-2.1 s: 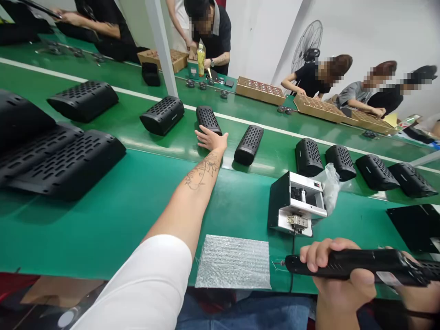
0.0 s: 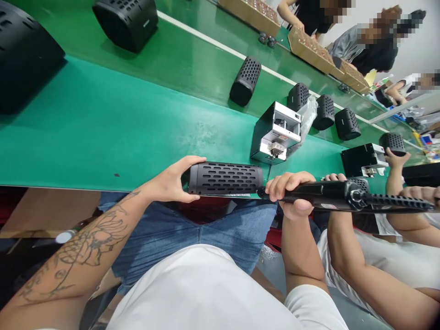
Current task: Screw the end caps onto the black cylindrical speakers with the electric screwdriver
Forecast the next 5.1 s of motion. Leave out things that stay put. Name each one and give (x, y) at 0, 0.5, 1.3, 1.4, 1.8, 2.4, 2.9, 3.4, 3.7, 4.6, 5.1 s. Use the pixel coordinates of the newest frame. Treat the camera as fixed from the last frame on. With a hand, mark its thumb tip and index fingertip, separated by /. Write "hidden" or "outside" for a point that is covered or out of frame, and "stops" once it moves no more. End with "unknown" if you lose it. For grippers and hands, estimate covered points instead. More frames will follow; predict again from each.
black electric screwdriver: (318, 194) (325, 134) (293, 187) (288, 186) (283, 184) (282, 186) (344, 138) (326, 143) (324, 192) (228, 219) (213, 198)
black cylindrical perforated speaker: (225, 179) (223, 178) (225, 178) (223, 179) (223, 179) (222, 179) (224, 178) (222, 179) (223, 179) (218, 181) (213, 180)
left hand: (198, 194)/(205, 160) (199, 196)/(201, 163) (204, 198)/(203, 162) (203, 198)/(203, 162) (204, 198)/(204, 161) (204, 198)/(203, 161) (202, 195)/(201, 163) (202, 195)/(201, 161) (206, 198)/(203, 163) (204, 202)/(205, 173) (205, 200)/(204, 170)
right hand: (300, 206)/(287, 193) (331, 119)/(314, 128) (284, 199)/(268, 179) (272, 195)/(262, 180) (263, 197)/(259, 183) (261, 203)/(253, 191) (348, 127)/(328, 130) (336, 129)/(320, 133) (353, 207)/(304, 174) (227, 243)/(204, 201) (183, 220)/(197, 200)

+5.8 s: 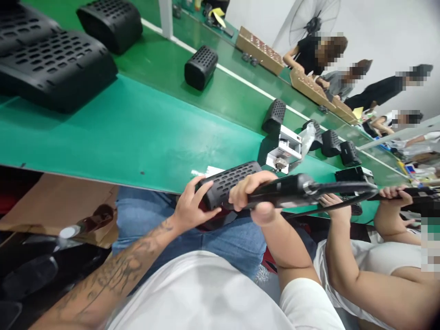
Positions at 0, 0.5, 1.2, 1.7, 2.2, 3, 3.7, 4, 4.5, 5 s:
black electric screwdriver: (275, 192) (323, 148) (334, 192) (315, 190) (328, 182) (333, 160) (349, 200) (348, 211) (350, 224) (313, 188)
black cylindrical perforated speaker: (229, 184) (231, 188) (233, 179) (233, 179) (234, 180) (234, 180) (242, 179) (242, 179) (242, 179) (237, 181)
left hand: (219, 207)/(215, 183) (231, 219)/(258, 219) (243, 196)/(250, 169) (245, 195)/(251, 169) (247, 196)/(251, 167) (216, 194)/(212, 157) (262, 197)/(256, 206) (253, 199)/(246, 208) (248, 204)/(244, 212) (216, 196)/(218, 160)
right hand: (264, 210)/(250, 191) (317, 138)/(309, 146) (323, 190)/(311, 183) (299, 190)/(292, 188) (324, 177)/(312, 174) (334, 149)/(326, 152) (362, 214)/(338, 193) (368, 234)/(333, 212) (385, 257)/(344, 226) (303, 189)/(291, 179)

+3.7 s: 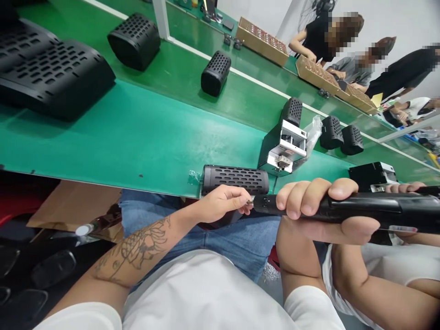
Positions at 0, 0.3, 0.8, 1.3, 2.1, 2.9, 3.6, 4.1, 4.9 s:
black electric screwdriver: (347, 209) (344, 224) (343, 241) (307, 193) (280, 187) (326, 152) (259, 185) (250, 184) (241, 196)
black cylindrical perforated speaker: (235, 181) (235, 181) (235, 181) (234, 182) (231, 182) (233, 182) (230, 184) (226, 183) (223, 189)
left hand: (254, 201)/(251, 209) (244, 203)/(240, 211) (239, 208)/(238, 216) (213, 197)/(213, 161) (213, 198)/(215, 166) (212, 199)/(211, 166) (215, 202)/(215, 168) (217, 203)/(216, 170) (218, 208)/(219, 173)
right hand: (363, 227)/(334, 199) (368, 255)/(325, 224) (387, 290)/(335, 244) (294, 194)/(283, 182) (255, 199)/(257, 193) (326, 138)/(314, 148) (229, 191)/(231, 181) (215, 201)/(224, 190) (207, 214)/(211, 204)

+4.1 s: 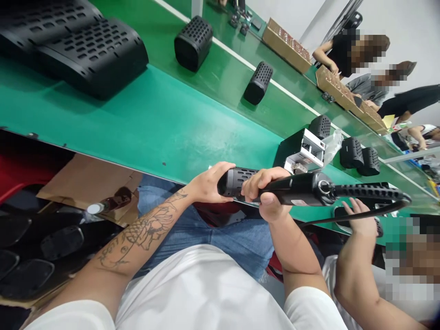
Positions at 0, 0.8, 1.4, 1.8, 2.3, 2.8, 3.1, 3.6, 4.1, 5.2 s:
black electric screwdriver: (292, 189) (277, 198) (336, 189) (324, 190) (319, 190) (360, 181) (345, 167) (370, 187) (374, 227) (382, 262)
black cylindrical perforated speaker: (246, 183) (242, 189) (279, 107) (296, 109) (302, 117) stops
black cylindrical perforated speaker: (258, 82) (258, 82) (258, 82) (258, 82) (268, 73) (240, 146) (244, 181) (247, 185) (256, 185) (256, 185)
left hand: (233, 201)/(236, 169) (232, 206)/(238, 173) (269, 128)/(257, 108) (294, 127)/(284, 112) (272, 93)/(258, 78) (224, 156)/(222, 129) (220, 189)/(231, 169) (228, 192)/(235, 169) (268, 206)/(262, 210) (259, 216)/(249, 226)
right hand: (260, 200)/(258, 190) (243, 211)/(246, 202) (332, 193)/(319, 181) (324, 196)/(314, 185) (322, 193)/(311, 186) (365, 169)/(353, 171) (340, 154)/(333, 160) (380, 176)/(360, 175) (388, 240)/(358, 221) (419, 323)/(365, 268)

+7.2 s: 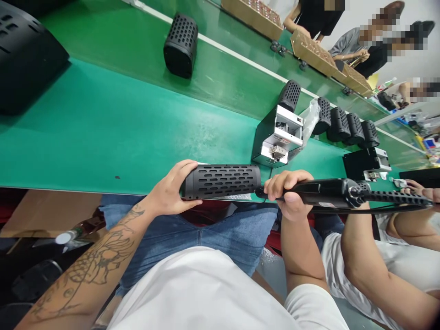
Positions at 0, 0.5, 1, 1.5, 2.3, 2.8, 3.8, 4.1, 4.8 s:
black electric screwdriver: (313, 192) (322, 141) (340, 204) (286, 191) (333, 145) (327, 150) (237, 191) (229, 195) (325, 141)
black cylindrical perforated speaker: (222, 181) (224, 180) (223, 181) (222, 181) (223, 181) (223, 181) (214, 182) (210, 183) (221, 188)
left hand: (201, 199)/(198, 164) (203, 197)/(200, 166) (204, 198)/(201, 165) (205, 199)/(202, 166) (205, 199)/(200, 166) (205, 198)/(200, 165) (208, 200)/(203, 166) (210, 199)/(199, 167) (231, 206)/(251, 187)
right hand: (284, 197)/(288, 193) (320, 124)/(312, 136) (323, 203)/(307, 188) (249, 197)/(256, 194) (325, 125)/(318, 135) (327, 132)/(319, 141) (182, 219)/(204, 199) (176, 234)/(203, 203) (313, 127)/(311, 134)

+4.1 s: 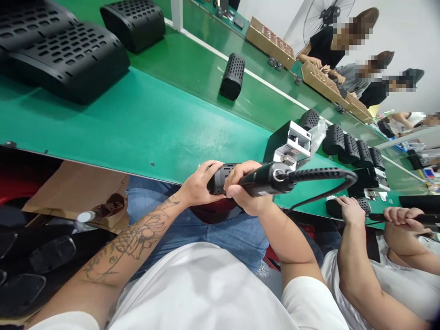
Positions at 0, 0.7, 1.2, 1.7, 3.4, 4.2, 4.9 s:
black electric screwdriver: (261, 181) (332, 153) (331, 155) (345, 164) (364, 222) (322, 185) (326, 151)
black cylindrical perforated speaker: (230, 179) (236, 185) (237, 172) (239, 174) (246, 173) (240, 174) (239, 177)
left hand: (225, 194)/(223, 164) (243, 203)/(263, 188) (243, 189)/(253, 163) (247, 184)/(248, 159) (244, 187)/(244, 169) (223, 177)/(226, 161) (221, 189)/(222, 160)
right hand: (225, 201)/(235, 188) (324, 140)/(320, 147) (330, 143)/(324, 150) (348, 149)/(340, 155) (354, 218)/(345, 205) (296, 181)/(299, 184) (328, 136)/(322, 145)

